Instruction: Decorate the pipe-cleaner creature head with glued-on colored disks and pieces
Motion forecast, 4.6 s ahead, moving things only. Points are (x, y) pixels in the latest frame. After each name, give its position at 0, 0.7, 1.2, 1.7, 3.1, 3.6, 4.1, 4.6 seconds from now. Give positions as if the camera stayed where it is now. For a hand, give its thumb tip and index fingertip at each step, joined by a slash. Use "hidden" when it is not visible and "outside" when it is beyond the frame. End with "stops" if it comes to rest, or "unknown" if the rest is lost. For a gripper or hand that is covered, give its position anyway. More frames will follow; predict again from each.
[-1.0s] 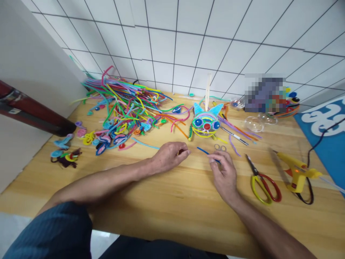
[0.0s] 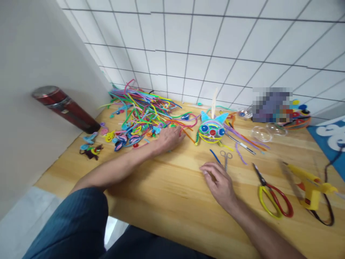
red disk: hidden hidden hidden hidden (154, 128) (200, 164) (206, 165) (205, 167)
orange disk: hidden hidden hidden hidden hidden (194, 168) (201, 165) (200, 165)
left hand: (184, 134)/(178, 133) (141, 132)/(139, 135) (144, 133)/(146, 135) (124, 113)/(128, 116) (155, 124)/(155, 129) (205, 163)/(197, 166) (206, 170)/(201, 169) (205, 169)/(200, 169)
right hand: (205, 170)/(200, 171) (203, 171)/(198, 171) (202, 172)/(198, 173) (202, 173)/(197, 173) (201, 172)/(197, 172) (205, 170)/(204, 158) (206, 166)/(205, 163) (205, 169)/(204, 167)

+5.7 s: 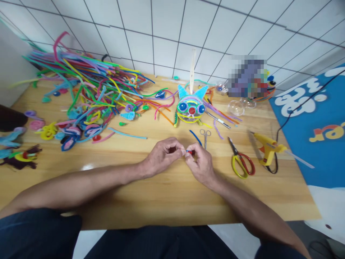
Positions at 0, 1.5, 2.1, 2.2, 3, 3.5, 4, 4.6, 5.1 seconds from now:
pink pipe cleaner: (37, 124) (37, 124) (37, 124) (37, 124) (37, 124) (37, 124) (39, 120) (44, 114) (179, 151)
red disk: (190, 153) (179, 157) (159, 140) (153, 132) (137, 122) stops
left hand: (185, 151)/(184, 155) (181, 159)/(174, 162) (155, 139)/(155, 143) (151, 133)/(151, 137) (133, 114)/(135, 115) (25, 126)/(36, 126) unknown
right hand: (188, 154)/(188, 155) (177, 160)/(178, 154) (174, 161)/(174, 158) (174, 161)/(174, 158) (173, 164)/(172, 166) (172, 165)/(170, 167) (172, 166)/(170, 168) (172, 164)/(170, 167) (180, 156)/(178, 149)

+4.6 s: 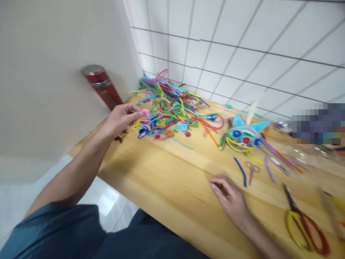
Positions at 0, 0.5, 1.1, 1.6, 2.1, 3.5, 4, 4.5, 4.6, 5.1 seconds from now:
pink pipe cleaner: (145, 114) (223, 173) (223, 175) (229, 175) (233, 165) (244, 187) (260, 184) (251, 185) (247, 212) (216, 206)
left hand: (148, 114)/(142, 117) (229, 173)/(216, 173) (224, 174)/(215, 179) (224, 167)/(213, 166) (215, 158)/(211, 159) (204, 165)/(194, 165) (245, 191)/(229, 186) (216, 176)/(209, 176) (218, 179)/(212, 180) (223, 185)/(221, 188)
right hand: (212, 183)/(210, 184) (223, 178)/(221, 170) (230, 174)/(223, 174) (236, 175)/(228, 178) (251, 172)/(247, 177) (280, 190)/(278, 198) unknown

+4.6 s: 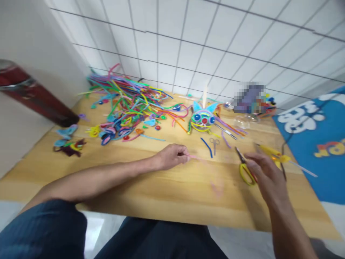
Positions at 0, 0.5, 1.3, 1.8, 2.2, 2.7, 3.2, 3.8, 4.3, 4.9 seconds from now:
pink pipe cleaner: (215, 176) (194, 182) (192, 174) (191, 175) (192, 171) (193, 170) (191, 171) (189, 170) (189, 166) (192, 162)
left hand: (191, 159)/(186, 162) (196, 163)/(195, 166) (191, 160)/(188, 160) (194, 156)/(191, 159) (197, 153)/(193, 155) (197, 154)/(193, 155) (196, 150)/(191, 154) (197, 151)/(192, 153) (194, 153)/(193, 155) (196, 148)/(195, 150)
right hand: (248, 160)/(246, 156) (202, 159)/(199, 164) (198, 155)/(197, 158) (198, 155)/(199, 158) (198, 152)/(199, 156) (197, 153)/(197, 158) (195, 154)/(195, 159) (196, 153)/(195, 155) (198, 154)/(197, 158) (201, 148)/(200, 152)

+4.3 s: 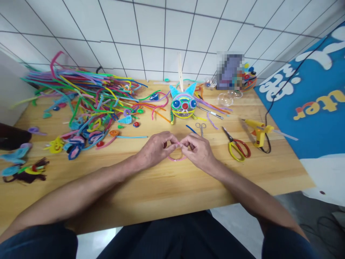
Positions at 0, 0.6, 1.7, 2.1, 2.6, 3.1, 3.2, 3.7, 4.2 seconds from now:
pink pipe cleaner: (175, 159) (176, 155) (176, 145) (178, 149) (176, 145) (176, 144) (176, 146) (174, 145) (172, 141)
left hand: (178, 145)/(178, 146) (178, 140)/(177, 142) (184, 127)/(180, 131) (183, 133)/(179, 136) (182, 129)/(178, 132) (181, 132)/(180, 133) (179, 132)/(179, 134) (179, 130)/(178, 131) (177, 126)/(175, 129)
right hand: (183, 144)/(183, 149) (183, 138)/(183, 143) (184, 129)/(184, 133) (185, 133)/(187, 137) (181, 131)/(181, 133) (183, 133)/(184, 137) (185, 133)/(184, 137) (181, 131)/(182, 135) (178, 130)/(179, 133)

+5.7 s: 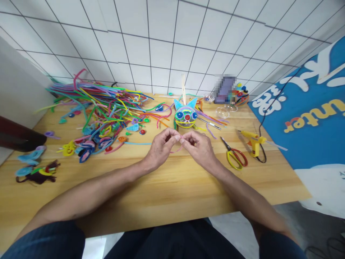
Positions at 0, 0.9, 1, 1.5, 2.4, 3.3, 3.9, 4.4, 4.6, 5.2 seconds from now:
pink pipe cleaner: (176, 149) (176, 149) (177, 149) (177, 148) (179, 141) (177, 141) (177, 139) (179, 140) stops

